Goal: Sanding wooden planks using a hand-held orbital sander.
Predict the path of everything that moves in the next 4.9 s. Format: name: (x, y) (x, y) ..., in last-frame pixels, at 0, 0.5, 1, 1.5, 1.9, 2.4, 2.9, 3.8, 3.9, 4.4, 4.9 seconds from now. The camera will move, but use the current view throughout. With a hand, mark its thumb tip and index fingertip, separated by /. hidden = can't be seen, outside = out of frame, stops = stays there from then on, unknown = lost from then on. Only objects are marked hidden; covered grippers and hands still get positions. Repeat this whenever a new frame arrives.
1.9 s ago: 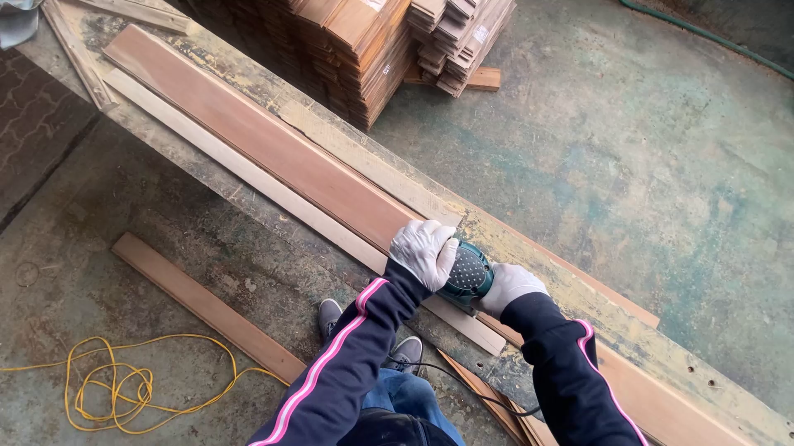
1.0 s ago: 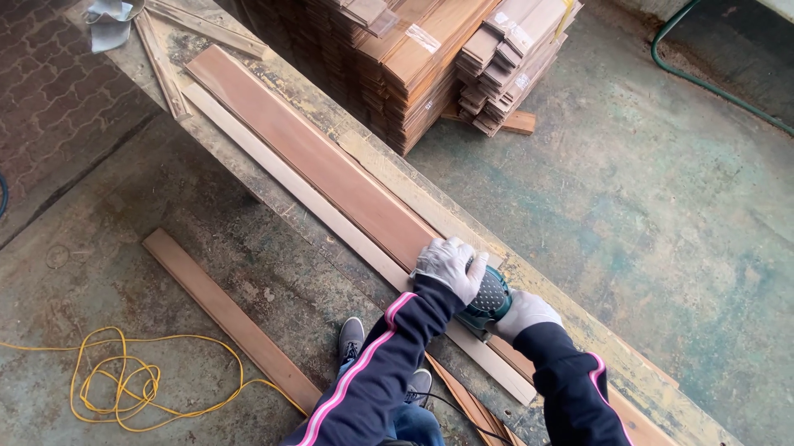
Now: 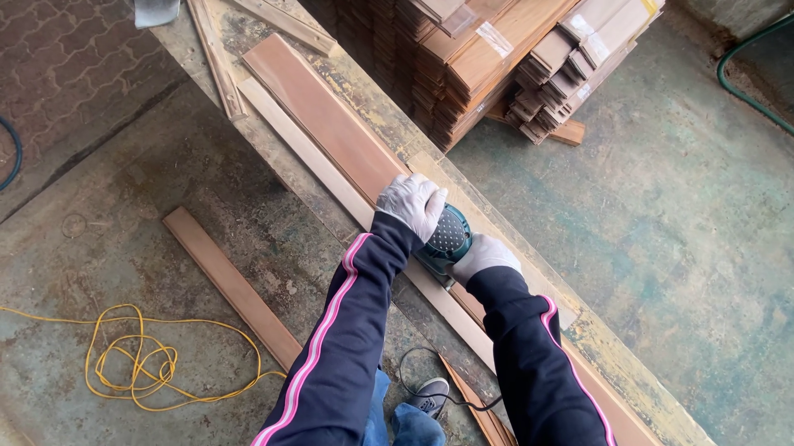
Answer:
teal orbital sander: (445, 234) (408, 199) (448, 243) (570, 360) outside outside (689, 430) (565, 326) (552, 311) (475, 245) (422, 200)
left hand: (443, 191)/(435, 192) (401, 154)/(397, 155) (444, 202)/(437, 203) (579, 326)/(559, 322) (705, 438)/(668, 422) outside/(722, 442) (710, 402)/(674, 393) (563, 287)/(544, 288) (548, 271)/(529, 272) (469, 201)/(457, 205) (411, 152)/(404, 159)
right hand: (448, 271)/(464, 255) (412, 238)/(428, 223) (450, 283)/(467, 266) (566, 396)/(581, 378) outside outside outside (565, 366)/(576, 356) (552, 351)/(561, 341) (476, 285)/(492, 277) (423, 241)/(442, 232)

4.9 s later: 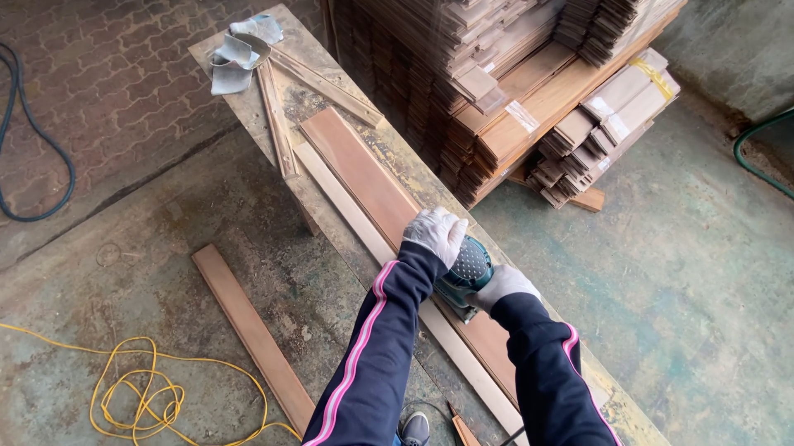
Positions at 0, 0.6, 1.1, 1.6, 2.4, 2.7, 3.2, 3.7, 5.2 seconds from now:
teal orbital sander: (469, 263) (402, 201) (406, 216) (531, 326) (620, 410) (562, 344) (483, 266) (556, 362) (515, 341)
left hand: (464, 220)/(454, 224) (395, 161)/(391, 168) (407, 177)/(404, 182) (543, 286)/(526, 284) (642, 368)/(616, 359) (572, 302)/(555, 302) (486, 225)/(477, 228) (565, 319)/(548, 316) (519, 300)/(514, 307)
right hand: (468, 301)/(485, 293) (403, 233)/(420, 227) (420, 247)/(423, 247) (530, 355)/(541, 355) (598, 435)/(616, 440) (548, 379)/(567, 373) (483, 303)/(497, 298) (542, 390)/(560, 385) (529, 381)/(527, 375)

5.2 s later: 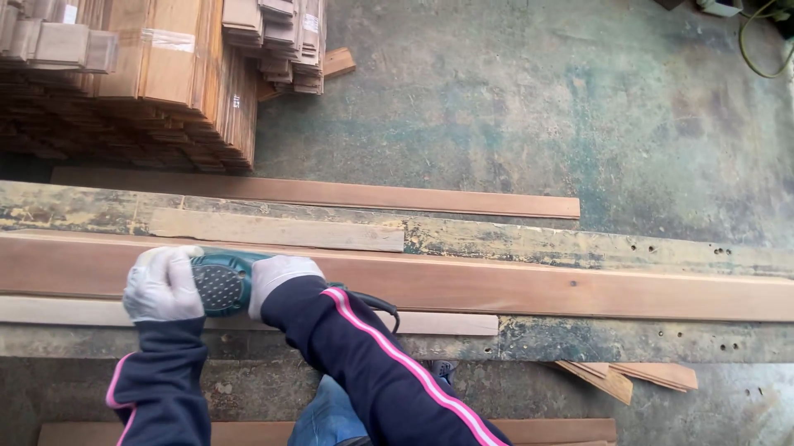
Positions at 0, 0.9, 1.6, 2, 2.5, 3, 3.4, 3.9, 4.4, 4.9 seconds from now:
teal orbital sander: (220, 284) (596, 285) (599, 268) (499, 246) (431, 266) (538, 279) (518, 298) (494, 279) (670, 293) (677, 292)
left hand: (178, 253)/(196, 258) (595, 259)/(569, 262) (602, 234)/(568, 246) (484, 209)/(464, 228) (407, 230)/(397, 246) (523, 248)/(505, 267) (496, 264)/(481, 274) (467, 239)/(456, 252) (669, 258)/(637, 271) (675, 260)/(645, 272)
right hand: (261, 302)/(268, 295) (594, 308)/(599, 292) (605, 292)/(606, 273) (522, 271)/(522, 251) (469, 280)/(461, 268) (560, 291)/(550, 279) (556, 315)/(543, 305) (542, 304)/(534, 289) (674, 307)/(665, 294) (680, 312)/(677, 295)

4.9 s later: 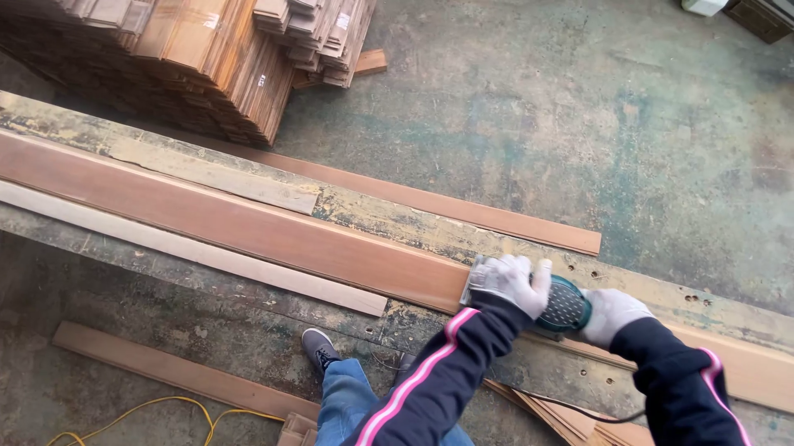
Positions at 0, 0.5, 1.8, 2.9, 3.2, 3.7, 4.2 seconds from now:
teal orbital sander: (561, 305) (407, 249) (486, 297) (410, 281) (383, 276) (345, 270) (304, 260)
left hand: (547, 263)/(525, 274) (386, 208)/(379, 226) (468, 257)/(454, 271) (388, 241)/(381, 257) (359, 237)/(354, 251) (318, 231)/(318, 245) (273, 222)/(276, 236)
right hand: (567, 330)/(576, 314) (439, 269)/(441, 260) (501, 319)/(510, 306) (427, 305)/(438, 289) (403, 301)/(414, 282) (366, 295)/(377, 277) (326, 283)/(335, 265)

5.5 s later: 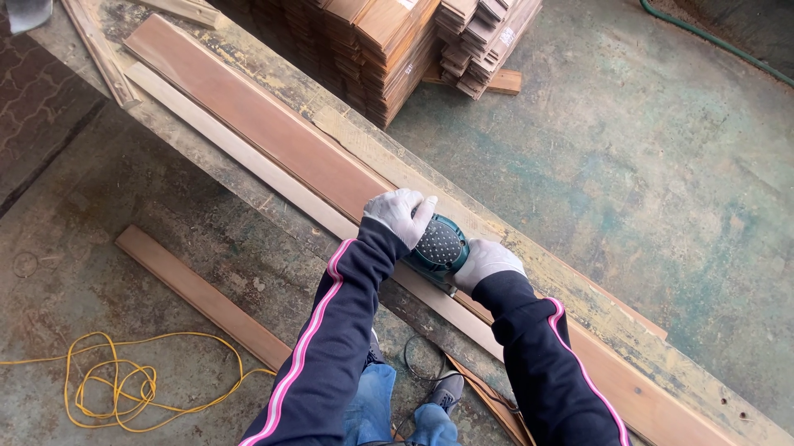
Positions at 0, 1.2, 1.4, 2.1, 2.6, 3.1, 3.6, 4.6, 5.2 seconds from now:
teal orbital sander: (439, 244) (372, 196) (358, 189) (338, 181) (497, 303) (699, 438) (716, 424) (640, 358) (600, 325)
left hand: (433, 199)/(421, 211) (361, 147)/(356, 161) (346, 141)/(340, 157) (326, 133)/(324, 145) (494, 258)/(479, 266) (707, 396)/(672, 396) (727, 384)/(690, 380) (641, 314)/(616, 320) (596, 279)/(577, 288)
right hand: (447, 280)/(462, 262) (380, 228)/(396, 215) (365, 220)/(382, 207) (364, 214)/(372, 214) (522, 334)/(518, 321) outside outside/(705, 431) (639, 396)/(646, 374) (602, 363)/(612, 343)

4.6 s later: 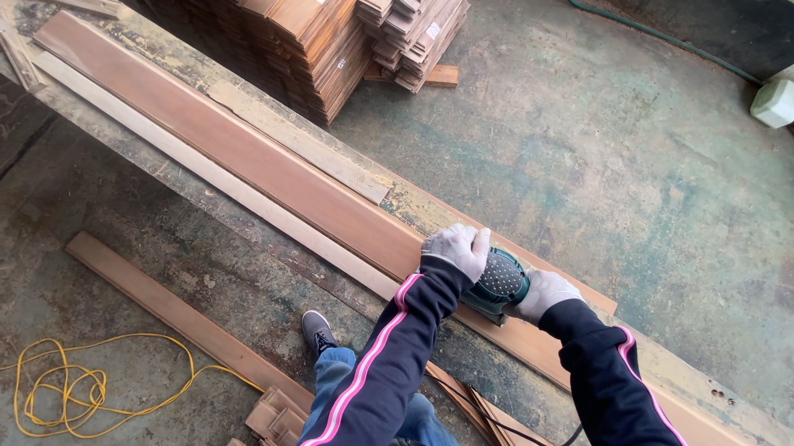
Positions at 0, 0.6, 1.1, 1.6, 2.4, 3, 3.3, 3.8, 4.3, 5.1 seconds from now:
teal orbital sander: (500, 276) (462, 248) (431, 223) (401, 207) (331, 178) (281, 143) (270, 131) (242, 116) (215, 105) (303, 158)
left hand: (486, 229)/(475, 243) (444, 200)/(437, 215) (412, 174)/(408, 191) (381, 158)/(381, 175) (308, 129)/(311, 147) (260, 97)/(263, 116) (249, 83)/(253, 103) (220, 70)/(226, 89) (191, 58)/(198, 79) (284, 108)/(289, 125)
right hand: (505, 313)/(518, 296) (470, 285)/(484, 270) (440, 258)/(456, 241) (411, 242)/(427, 225) (341, 212)/(362, 196) (290, 176)/(311, 161) (276, 165)/(300, 154) (247, 148)/(272, 137) (220, 136)/(249, 125) (307, 192)/(330, 183)

